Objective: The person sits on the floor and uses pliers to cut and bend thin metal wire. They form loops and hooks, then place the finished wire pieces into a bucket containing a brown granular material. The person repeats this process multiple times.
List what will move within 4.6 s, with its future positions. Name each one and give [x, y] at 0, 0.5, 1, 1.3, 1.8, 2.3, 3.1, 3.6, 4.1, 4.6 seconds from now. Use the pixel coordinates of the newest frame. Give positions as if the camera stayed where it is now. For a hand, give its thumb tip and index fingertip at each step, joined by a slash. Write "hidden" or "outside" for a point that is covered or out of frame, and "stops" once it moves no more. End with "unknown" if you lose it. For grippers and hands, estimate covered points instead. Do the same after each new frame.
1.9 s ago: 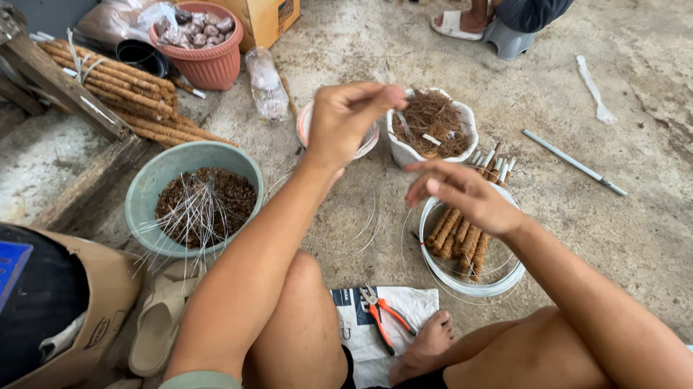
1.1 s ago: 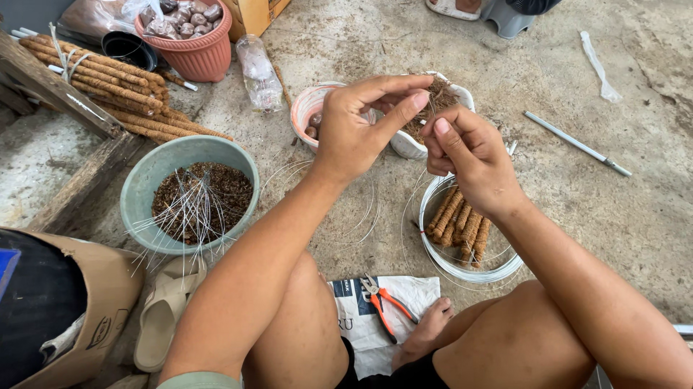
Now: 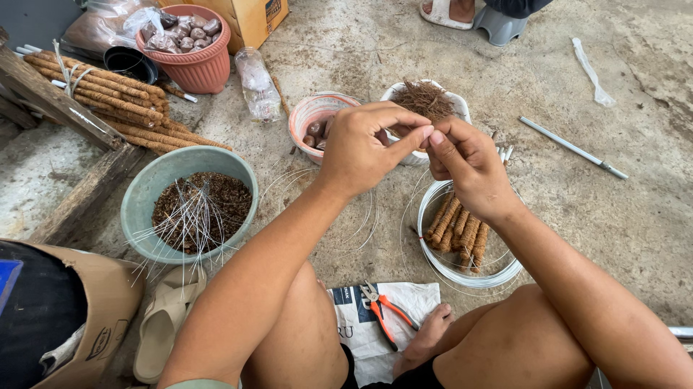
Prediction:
thin silver wire piece: [432, 130] [427, 129] [432, 135] [429, 127] [458, 132] [452, 122] [441, 133] [437, 142] [443, 165] [440, 165]
left hand: [425, 132]/[425, 122] [417, 137]/[436, 109] [426, 142]/[446, 115] [413, 132]/[426, 106] [422, 140]/[434, 118] [440, 124]/[442, 112] [436, 131]/[434, 125] [432, 142]/[429, 136] [437, 160]/[437, 150] [437, 153]/[433, 149]
right hand: [435, 137]/[427, 149] [435, 134]/[424, 146] [438, 134]/[430, 150] [459, 122]/[432, 140] [497, 105]/[484, 131] [457, 132]/[443, 148] [440, 139]/[434, 162] [435, 150]/[417, 158] [444, 165]/[424, 174] [446, 160]/[429, 169]

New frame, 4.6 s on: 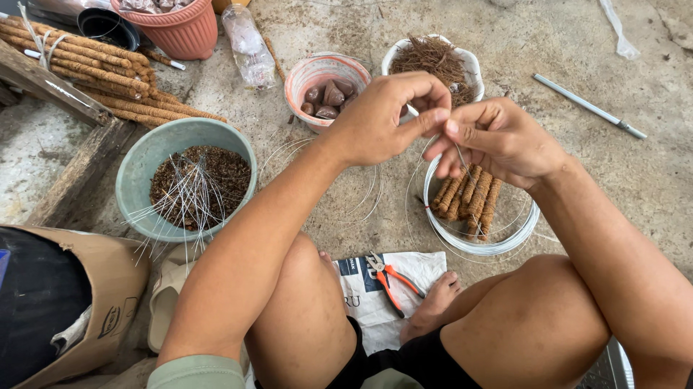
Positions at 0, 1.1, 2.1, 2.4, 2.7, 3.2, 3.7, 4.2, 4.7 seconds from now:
thin silver wire piece: [447, 130] [527, 138] [498, 95] [430, 92] [408, 82] [393, 120] [441, 86] [478, 90] [484, 91]
left hand: [444, 116]/[440, 112] [460, 173]/[472, 173] [421, 74]/[410, 116] [395, 54]/[388, 93] [391, 60]/[378, 95] [390, 61]/[384, 99] [439, 120]/[440, 113] [442, 116]/[432, 131] [444, 146]/[447, 123]
right hand: [453, 124]/[435, 135] [680, 24]/[644, 82] [633, 66]/[636, 70] [566, 77]/[563, 75] [533, 85]/[533, 68] [405, 156]/[403, 152] [449, 101]/[436, 113] [506, 74]/[493, 80] [490, 96]/[478, 104]

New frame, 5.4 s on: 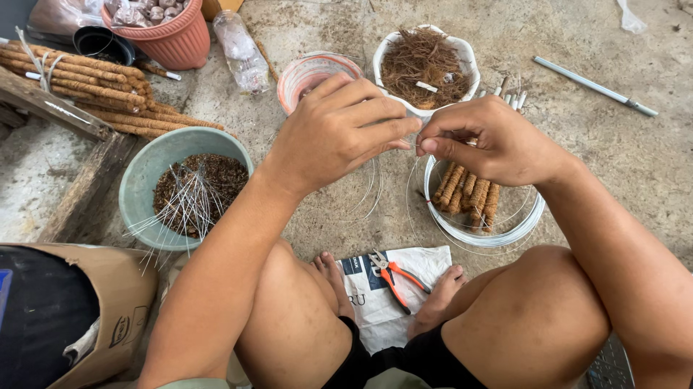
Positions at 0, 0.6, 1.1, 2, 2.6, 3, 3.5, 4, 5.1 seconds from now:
thin silver wire piece: [417, 143] [413, 135] [408, 117] [400, 105] [401, 118] [388, 125] [393, 130] [395, 129] [391, 125]
left hand: [401, 150]/[411, 123] [414, 136]/[398, 133] [409, 116]/[398, 123] [394, 107]/[391, 116] [389, 115]/[369, 121] [384, 116]/[372, 135] [384, 141]/[391, 117] [392, 130]/[379, 127] [387, 106]/[377, 114]
right hand: [422, 150]/[425, 151] [420, 148]/[421, 146] [425, 130]/[420, 123] [419, 114]/[411, 108] [414, 121]/[413, 120] [409, 132]/[400, 126] [405, 136]/[404, 133] stops

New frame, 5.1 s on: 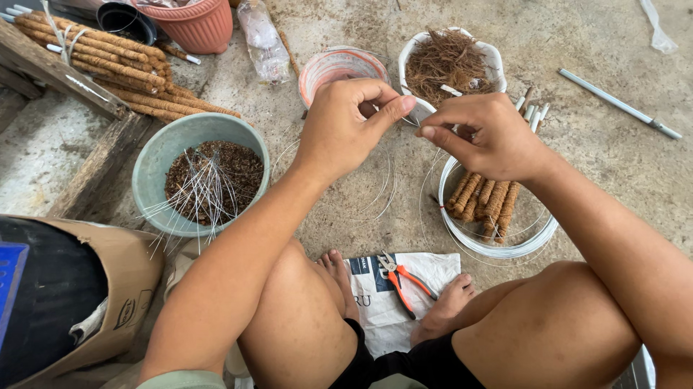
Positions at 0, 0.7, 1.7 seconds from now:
thin silver wire piece: [415, 122] [450, 99] [587, 17]
left hand: [413, 103]/[401, 110] [450, 126]/[447, 132] [396, 103]/[394, 107]
right hand: [427, 135]/[425, 132] [450, 85]/[445, 87] outside

